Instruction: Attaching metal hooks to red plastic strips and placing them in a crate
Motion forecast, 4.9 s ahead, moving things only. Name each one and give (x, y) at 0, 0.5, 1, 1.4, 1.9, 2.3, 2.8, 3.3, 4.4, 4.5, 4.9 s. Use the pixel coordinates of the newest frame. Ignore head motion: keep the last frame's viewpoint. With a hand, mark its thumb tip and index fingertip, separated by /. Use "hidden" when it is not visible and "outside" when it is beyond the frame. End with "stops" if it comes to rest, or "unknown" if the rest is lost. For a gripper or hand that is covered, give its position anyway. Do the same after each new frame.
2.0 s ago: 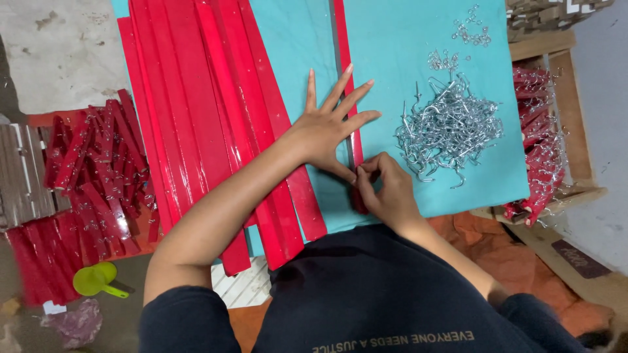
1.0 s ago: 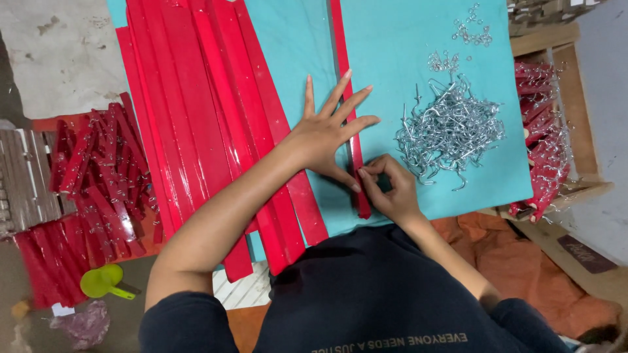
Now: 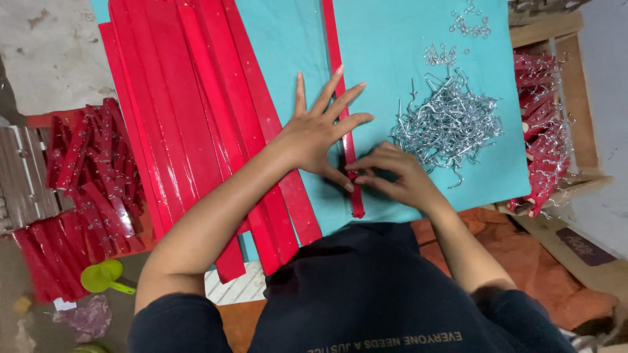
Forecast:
red plastic strip: (338, 78) (338, 75) (337, 77) (338, 77) (338, 76) (338, 74) (337, 74) (337, 75) (332, 81) (327, 82) (321, 81)
small metal screw eye: (351, 175) (351, 170) (351, 176) (350, 175) (350, 171) (352, 174) (350, 171) (350, 175) (340, 174) (332, 174) (319, 176)
left hand: (349, 190)/(371, 120) (349, 190)/(372, 119) (350, 191)/(371, 120) (349, 191)/(371, 120) (348, 190)/(372, 121) (349, 190)/(372, 120) (346, 188)/(371, 122) (346, 189)/(369, 122) (327, 154)/(347, 127) (321, 148)/(345, 125) (317, 136)/(343, 108)
right hand: (354, 181)/(349, 165) (347, 174)/(359, 176) (348, 178)/(357, 179) (354, 178)/(347, 175) (345, 176)/(353, 175) (355, 176)/(349, 175) (345, 174)/(357, 178) (353, 179)/(348, 173) (412, 184)/(426, 180) (417, 185)/(427, 181) (455, 151)/(452, 164)

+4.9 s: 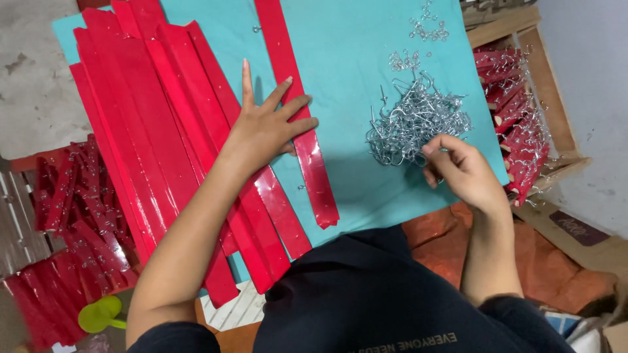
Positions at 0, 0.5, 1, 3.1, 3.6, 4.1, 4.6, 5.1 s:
red plastic strip: (292, 96) (291, 89) (291, 88) hidden hidden (283, 89) (279, 87) (277, 87)
small metal screw eye: (301, 187) (300, 173) hidden hidden hidden (308, 172) (307, 170) hidden
metal hook: (430, 153) (413, 119) (429, 78) (355, 175) (351, 179) (342, 193) (339, 191) (341, 186)
left hand: (295, 149)/(316, 119) (290, 139)/(309, 100) (302, 185)/(321, 138) unknown
right hand: (426, 149)/(426, 162) (416, 124)/(412, 113) (433, 80)/(427, 68) (360, 171)/(350, 175) (356, 174)/(345, 172) (343, 189)/(339, 191) (341, 188)/(340, 197) (345, 189)/(340, 188)

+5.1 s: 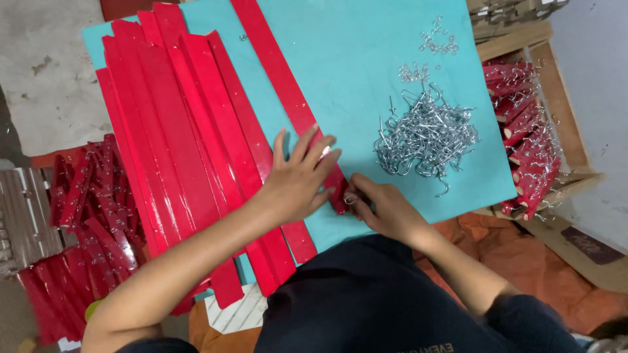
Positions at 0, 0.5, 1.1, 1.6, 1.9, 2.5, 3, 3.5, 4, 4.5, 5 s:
metal hook: hidden hidden hidden hidden (397, 74) (323, 152) (326, 153) (322, 153) (319, 155) (316, 157) (313, 158)
left hand: (329, 191)/(337, 153) (335, 215)/(341, 163) (329, 216)/(344, 177) (308, 201)/(330, 177) (314, 179)/(322, 153) (310, 171)/(307, 160) (300, 186)/(308, 146) (298, 186)/(308, 147) (299, 188)/(306, 151) (301, 189)/(300, 142) (299, 189)/(297, 138)
right hand: (353, 201)/(348, 200) (352, 202)/(343, 199) (376, 156)/(374, 151) (390, 113)/(399, 114) (395, 78)/(401, 76) (319, 162)/(318, 159) (337, 155)/(330, 156) (338, 154)/(326, 155) (326, 162)/(304, 156) (312, 160)/(308, 159) (361, 136)/(369, 121)

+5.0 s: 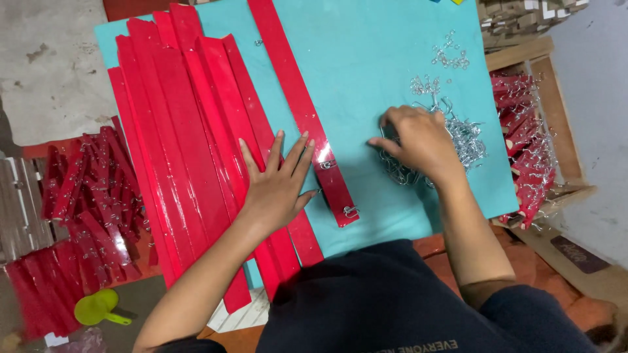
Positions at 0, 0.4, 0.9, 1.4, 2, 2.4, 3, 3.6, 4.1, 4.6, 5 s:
red plastic strip: (301, 105) (301, 105) (301, 105) (301, 105) (301, 105) (301, 105) (301, 105) (301, 105) (301, 105) (301, 105) (313, 135)
small metal screw eye: hidden (318, 191) (318, 191) (318, 191) (318, 191) (318, 191) (318, 191) (318, 191) (318, 191) (318, 191) (329, 215)
metal hook: (350, 211) (350, 211) (350, 211) (350, 211) (350, 211) (350, 211) (350, 211) (350, 211) (350, 211) (350, 211) (364, 237)
metal hook: (327, 165) (327, 165) (327, 165) (327, 165) (327, 165) (327, 165) (327, 165) (327, 165) (327, 165) (327, 165) (341, 192)
metal hook: hidden (389, 127) (347, 121) (292, 129) (320, 104) (312, 122) (315, 108) (321, 104) (315, 106) (308, 111) (320, 140)
metal hook: hidden hidden (338, 137) (280, 141) (279, 148) hidden hidden hidden hidden hidden (291, 132)
left hand: (312, 194)/(312, 143) (311, 190)/(313, 145) (312, 168)/(309, 128) (317, 151)/(301, 119) (299, 145)/(292, 137) (296, 151)/(303, 130) (286, 161)/(303, 135) (284, 166)/(303, 137) (283, 167)/(304, 138) (283, 159)/(297, 132) (294, 139)/(289, 110)
right hand: (375, 143)/(383, 129) (386, 128)/(390, 124) (345, 99)/(348, 76) (291, 121)/(285, 106) (312, 107)/(323, 87) (313, 116)/(311, 116) (320, 122)/(309, 107) (321, 102)/(313, 102) (311, 101)/(310, 108) (304, 111)/(307, 112) (317, 157)/(311, 128)

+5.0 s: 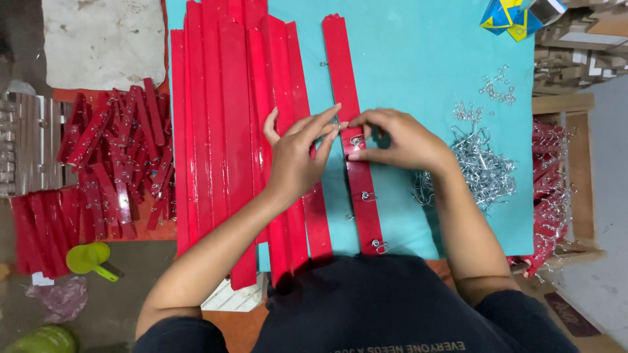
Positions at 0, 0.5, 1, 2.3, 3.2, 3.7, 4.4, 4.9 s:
metal hook: (339, 126) (341, 105) (359, 75) (344, 73) (347, 81) stops
metal hook: hidden hidden hidden hidden (418, 157) (419, 152) (347, 134) (357, 37)
left hand: (336, 135)/(339, 105) (335, 130)/(334, 92) (346, 162)/(351, 126) (342, 165)/(350, 127) (337, 169)/(350, 128) (338, 169)/(349, 129) (338, 148)/(346, 135) (353, 162)/(351, 114)
right hand: (353, 157)/(352, 128) (335, 118)/(338, 111) (355, 71)/(362, 77) (343, 79)/(356, 82) (419, 159)/(421, 150) (427, 149)/(421, 147) (341, 145)/(337, 124) (363, 11)/(375, 41)

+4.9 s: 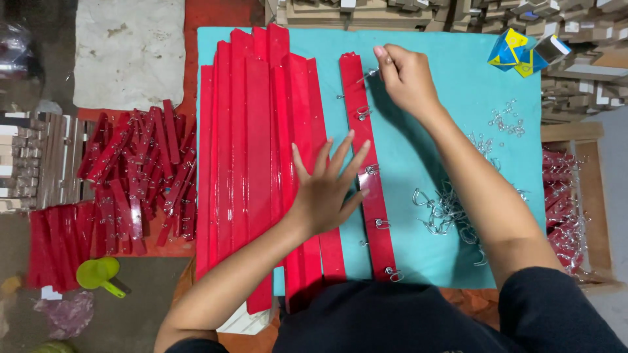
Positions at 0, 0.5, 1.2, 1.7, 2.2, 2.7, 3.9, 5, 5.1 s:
red plastic strip: (367, 167) (367, 167) (367, 167) (367, 167) (373, 167) (372, 165) (371, 129) outside outside
small metal screw eye: (363, 242) (363, 242) (363, 242) (363, 242) (361, 250) (362, 249) (355, 208) hidden hidden
metal hook: (394, 274) (394, 274) (394, 274) (394, 274) (395, 279) (393, 280) (379, 238) (482, 253) (503, 263)
metal hook: (382, 224) (382, 224) (382, 224) (382, 224) (386, 234) (385, 232) (375, 189) (551, 209) (583, 221)
metal hook: (372, 170) (372, 170) (372, 170) (372, 170) (380, 175) (380, 174) (377, 132) (623, 150) outside
metal hook: (362, 113) (362, 113) (362, 113) (362, 113) (374, 109) (373, 109) (373, 60) hidden hidden
metal hook: (372, 73) (365, 60) (355, 61) (352, 61) (366, 44) (364, 48) hidden hidden hidden
left hand: (368, 189)/(367, 145) (364, 192)/(376, 158) (361, 193)/(376, 158) (362, 194)/(375, 159) (383, 182)/(359, 151) (379, 176)/(361, 150) (374, 132)/(362, 110) outside/(619, 137) outside
right hand: (378, 50)/(389, 77) (371, 39)/(383, 60) (358, 48)/(370, 61) (355, 50)/(367, 61) (372, 37)/(383, 46) (367, 33)/(366, 40) (369, 196)/(376, 180) (504, 267)/(522, 225) (543, 277)/(555, 234)

